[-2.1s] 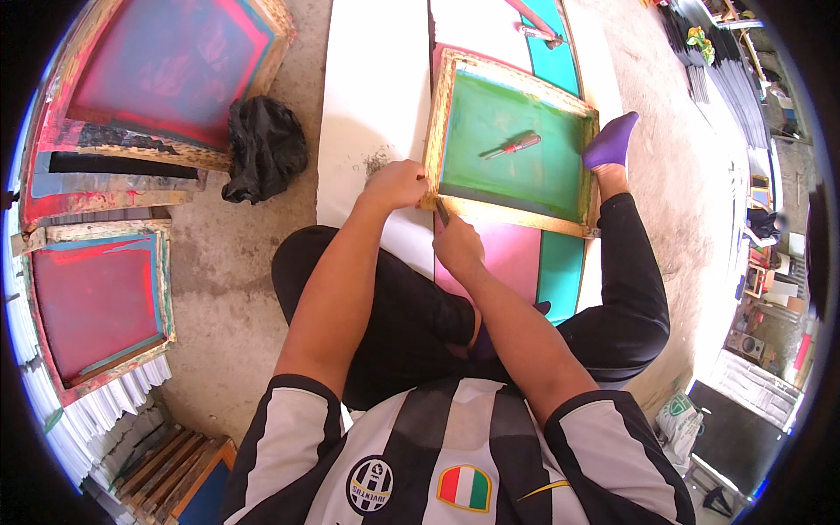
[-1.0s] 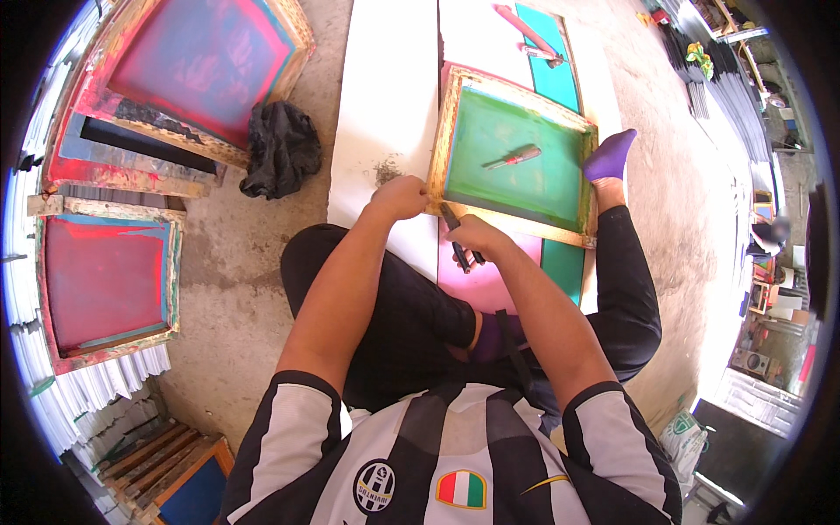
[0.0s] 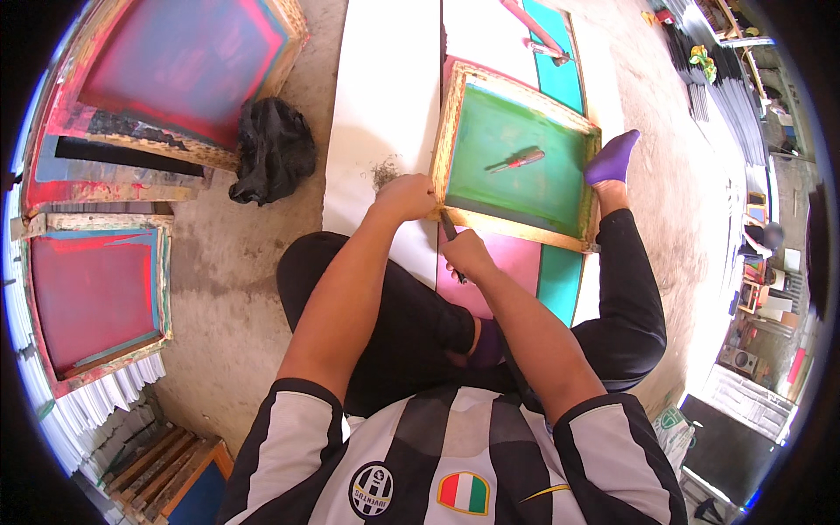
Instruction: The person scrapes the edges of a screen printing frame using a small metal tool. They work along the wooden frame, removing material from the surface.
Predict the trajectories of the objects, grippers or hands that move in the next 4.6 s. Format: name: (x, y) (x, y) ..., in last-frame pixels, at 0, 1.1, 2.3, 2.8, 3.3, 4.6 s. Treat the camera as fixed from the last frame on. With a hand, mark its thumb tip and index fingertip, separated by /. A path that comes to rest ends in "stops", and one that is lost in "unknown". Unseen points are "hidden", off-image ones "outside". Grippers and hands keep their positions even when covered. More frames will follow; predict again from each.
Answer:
black pliers: (451, 236) (426, 234) (453, 234) (447, 237) (442, 234) (450, 233)
left hand: (430, 197)/(424, 201) (428, 202)/(415, 210) (424, 187)/(410, 188) (435, 186)/(418, 191) (438, 204)/(426, 212) (405, 188)/(397, 184)
right hand: (445, 244)/(449, 258) (414, 249)/(418, 253) (438, 240)/(444, 250) (440, 246)/(443, 247) (429, 245)/(430, 249) (441, 239)/(439, 251)

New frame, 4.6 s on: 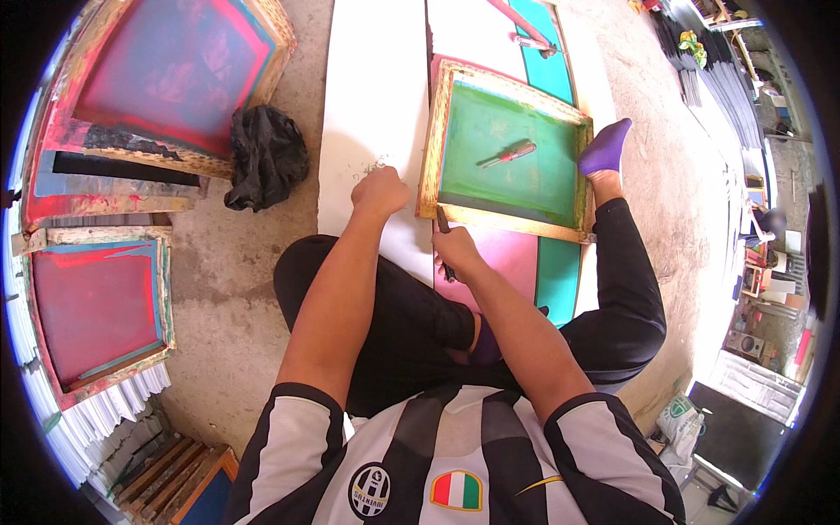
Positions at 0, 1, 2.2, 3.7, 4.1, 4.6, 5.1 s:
black pliers: (445, 231) (438, 246) (445, 228) (484, 267) (542, 289) stops
left hand: (397, 188)/(389, 185) (417, 194)/(407, 203) (414, 194)/(401, 196) (374, 170)/(362, 182) (416, 229)/(405, 198) (416, 254)/(424, 206) (460, 254)/(458, 206)
right hand: (436, 238)/(435, 249) (408, 241)/(407, 242) (437, 241)/(433, 242) (455, 261)/(465, 250) (448, 256)/(462, 226) (450, 241)/(470, 208) (491, 243)/(513, 214)

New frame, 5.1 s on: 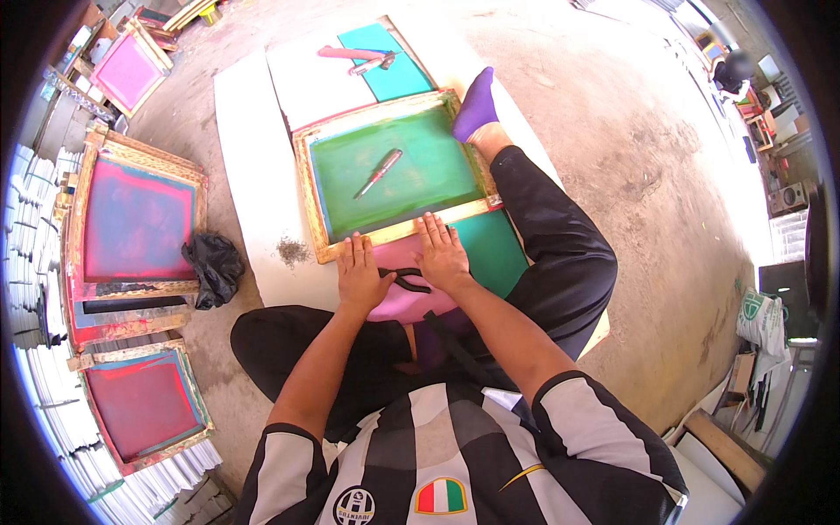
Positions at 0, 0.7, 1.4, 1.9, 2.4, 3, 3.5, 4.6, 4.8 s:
left hand: (392, 276)/(366, 238) (425, 272)/(397, 233) (440, 264)/(428, 228) unknown
right hand: (415, 254)/(423, 219) (454, 234)/(475, 204) (447, 243)/(459, 213) (432, 251)/(439, 217) (398, 265)/(402, 228) (415, 248)/(409, 213) (384, 265)/(383, 231) (456, 220)/(450, 203) (450, 225)/(445, 212)

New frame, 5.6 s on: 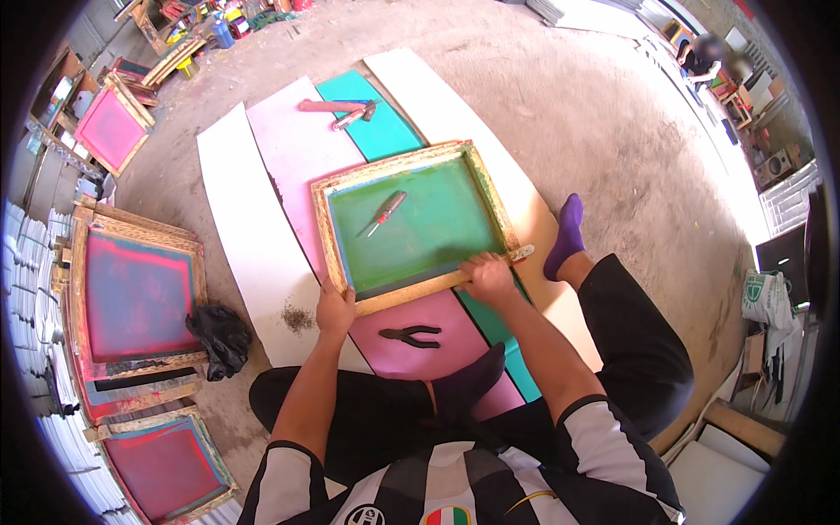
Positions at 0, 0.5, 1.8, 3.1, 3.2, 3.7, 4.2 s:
red-handled screwdriver: (385, 214) (385, 214) (379, 195) (501, 249) (505, 241) (503, 248) (429, 249)
right hand: (462, 277)/(464, 263) (497, 246)/(511, 216) (391, 200)/(389, 189) (500, 255)/(515, 255) (501, 250)/(514, 251) (502, 254)/(508, 251) (442, 258)/(446, 245)

